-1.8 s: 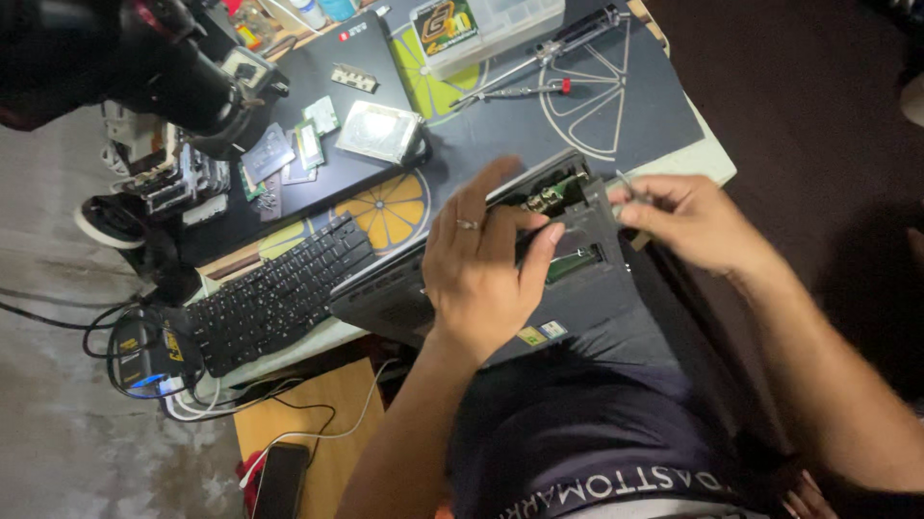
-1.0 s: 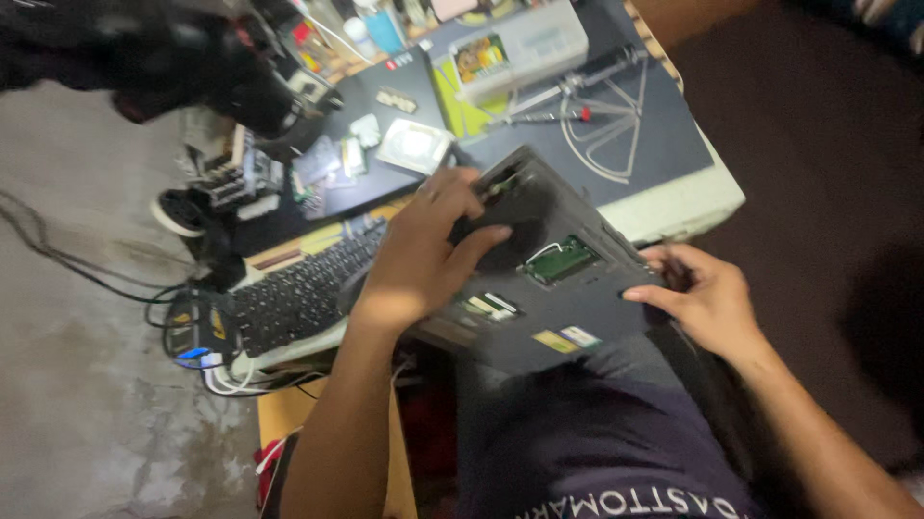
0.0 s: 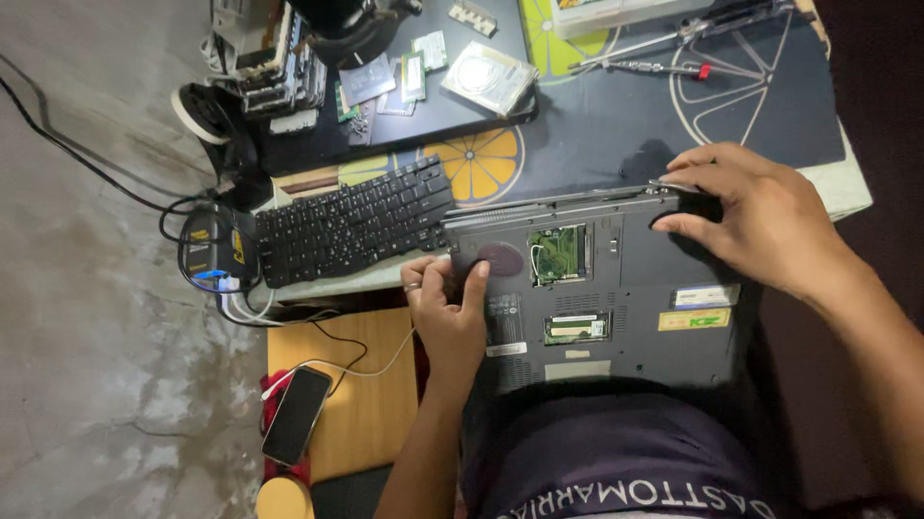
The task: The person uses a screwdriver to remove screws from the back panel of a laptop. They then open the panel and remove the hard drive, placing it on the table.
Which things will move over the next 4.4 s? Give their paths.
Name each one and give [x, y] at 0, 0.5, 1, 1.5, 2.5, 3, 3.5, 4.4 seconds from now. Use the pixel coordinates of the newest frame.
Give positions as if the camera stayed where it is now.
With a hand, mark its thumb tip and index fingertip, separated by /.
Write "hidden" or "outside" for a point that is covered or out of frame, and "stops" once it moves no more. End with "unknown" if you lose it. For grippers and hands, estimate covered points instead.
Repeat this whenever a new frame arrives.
dark gray laptop: [599, 296] [590, 298] [592, 296] [580, 291] [594, 287] [600, 279] [604, 275] [608, 275]
thin metal pry tool: [679, 187] [665, 200] [657, 215] [669, 211] [723, 193] [773, 186] [753, 207] [884, 228]
left hand: [483, 269]/[463, 268] [533, 262]/[512, 213] [553, 258]/[530, 212] [552, 261]/[527, 211] [581, 266]/[551, 209] [586, 261]/[552, 211] [586, 257]/[551, 211] [594, 244]/[619, 185]
right hand: [661, 232]/[672, 188] [660, 238]/[671, 186] [647, 253]/[667, 187] [659, 255]/[677, 191] [700, 227]/[714, 177] [744, 205]/[741, 193] [745, 223]/[734, 196] [892, 221]/[875, 233]

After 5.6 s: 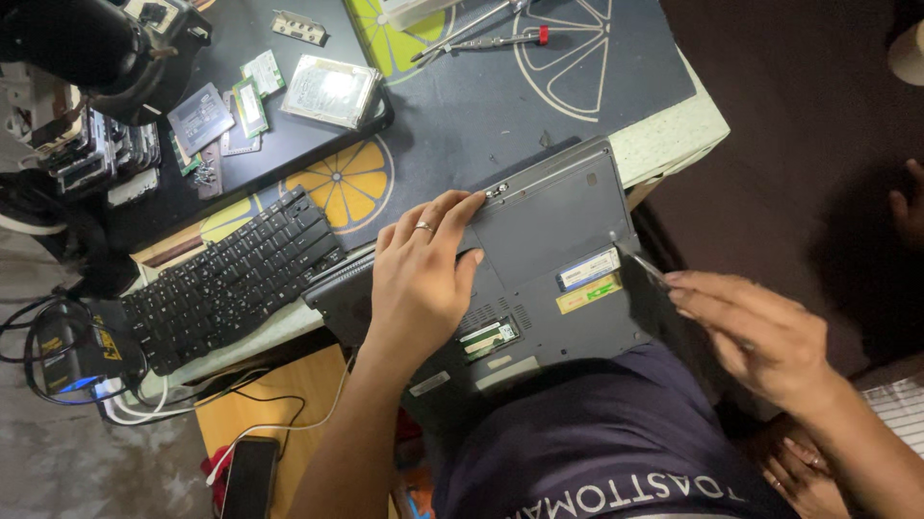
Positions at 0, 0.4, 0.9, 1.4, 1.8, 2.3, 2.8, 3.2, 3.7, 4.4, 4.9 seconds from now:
thin metal pry tool: [657, 274] [641, 264] [632, 267] [644, 281] [568, 71] [417, 90] [417, 103] stops
silver screwdriver with red cap: [498, 40] [498, 40] [498, 40] [498, 40] [498, 40] [498, 40] [486, 50] [463, 48] [455, 34] [465, 46] [479, 71]
left hand: [478, 255]/[476, 195] [479, 258]/[476, 196] [477, 256]/[473, 191] [476, 262]/[470, 196] [463, 270]/[455, 208] [452, 272]/[443, 209] stops
right hand: [700, 311]/[681, 297] [688, 313]/[666, 292] [662, 324]/[655, 303] [667, 319]/[663, 300] [578, 99]/[586, 71] [410, 82]/[425, 64] [508, 47]/[491, 42] [487, 51]/[465, 45] [467, 53]/[458, 27] [466, 79]/[463, 64] [496, 76]/[483, 59]

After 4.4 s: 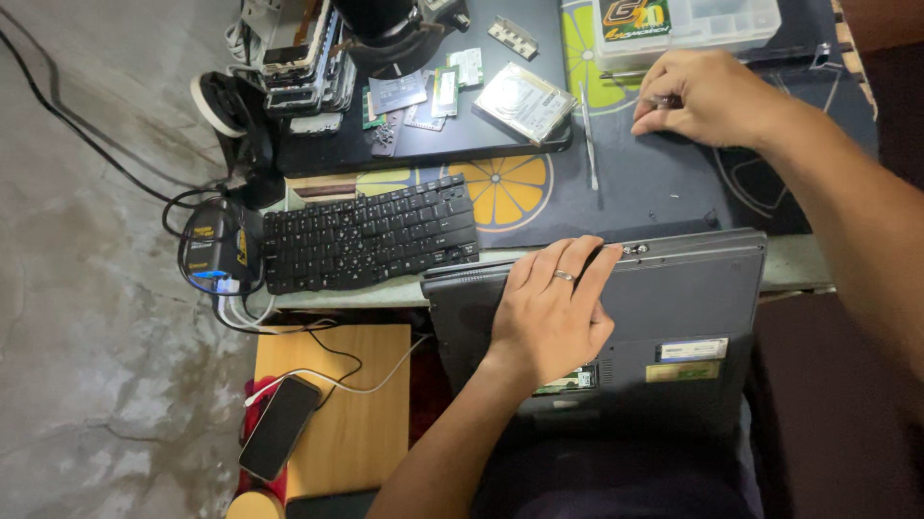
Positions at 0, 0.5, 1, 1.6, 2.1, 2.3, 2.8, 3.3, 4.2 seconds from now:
dark gray laptop: [615, 334] [616, 335] [625, 337] [625, 344] [625, 344] [625, 344] [634, 333] stops
silver screwdriver with red cap: [667, 104] [673, 131] [725, 223] [853, 276] [858, 302] [861, 311] [852, 393] [842, 382] [817, 359]
left hand: [592, 300]/[613, 245] [592, 300]/[615, 246] [662, 256]/[647, 202] [740, 273]/[750, 268] [737, 295]/[745, 286] [748, 298]/[749, 286] [724, 245]/[736, 227] [706, 243]/[730, 231] [710, 241]/[736, 230]
right hand: [642, 131]/[644, 117] [675, 138]/[667, 118] [722, 233]/[709, 211] [851, 275]/[859, 268] [822, 294]/[874, 295] [833, 310]/[883, 306] [836, 394]/[878, 408] [813, 379]/[850, 397] [791, 372]/[826, 404]

